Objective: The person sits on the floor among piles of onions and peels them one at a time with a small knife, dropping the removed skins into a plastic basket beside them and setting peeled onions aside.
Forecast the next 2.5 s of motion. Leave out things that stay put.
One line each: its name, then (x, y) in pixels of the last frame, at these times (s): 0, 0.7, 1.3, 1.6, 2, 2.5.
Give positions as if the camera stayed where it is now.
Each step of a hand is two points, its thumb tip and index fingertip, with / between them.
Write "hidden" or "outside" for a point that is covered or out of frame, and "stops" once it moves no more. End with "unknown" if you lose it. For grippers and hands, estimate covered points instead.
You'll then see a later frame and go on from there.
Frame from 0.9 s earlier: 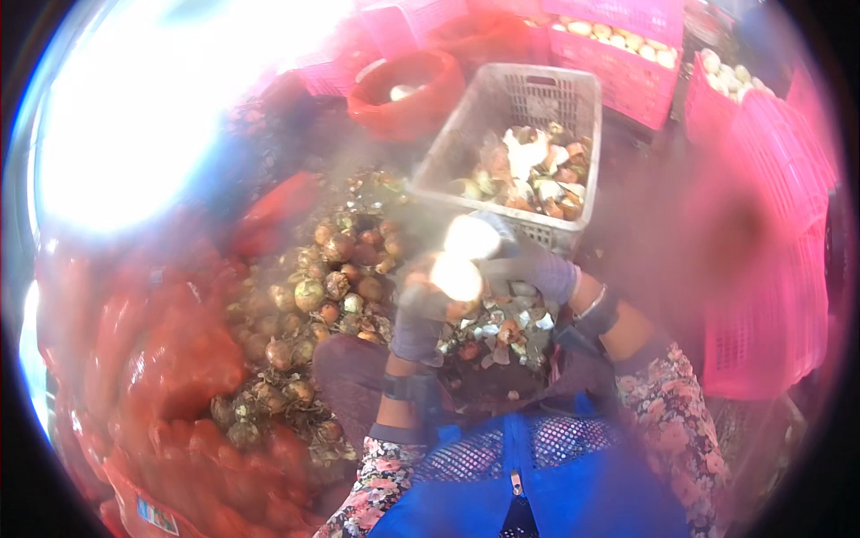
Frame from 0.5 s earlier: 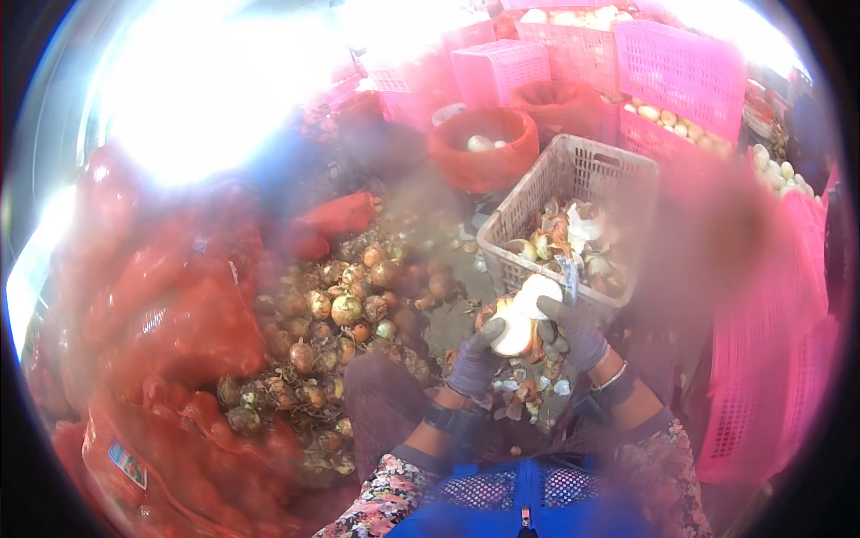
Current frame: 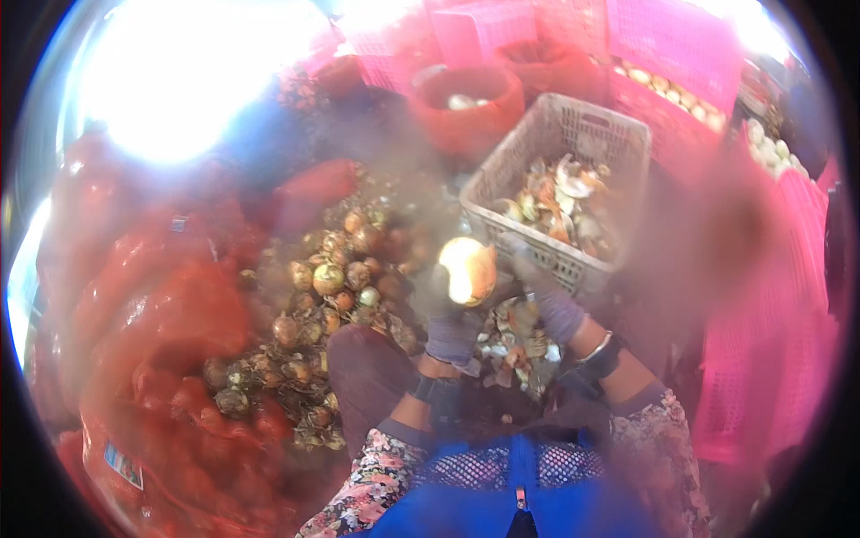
large yellow onion: (466, 270) (477, 272) (487, 286) (497, 290) (488, 298) (486, 304)
small knife: (519, 252) (516, 287) hidden hidden hidden (543, 310)
left hand: (441, 270)/(481, 251) (507, 293)/(471, 243) (496, 301)/(481, 262) (507, 303)/(486, 263) (473, 304)/(495, 277) (447, 294)/(485, 270)
right hand: (529, 256)/(503, 259) (522, 296)/(506, 262) (510, 294)/(504, 254) (512, 280)/(503, 249) (519, 307)/(503, 285) (522, 326)/(518, 270)

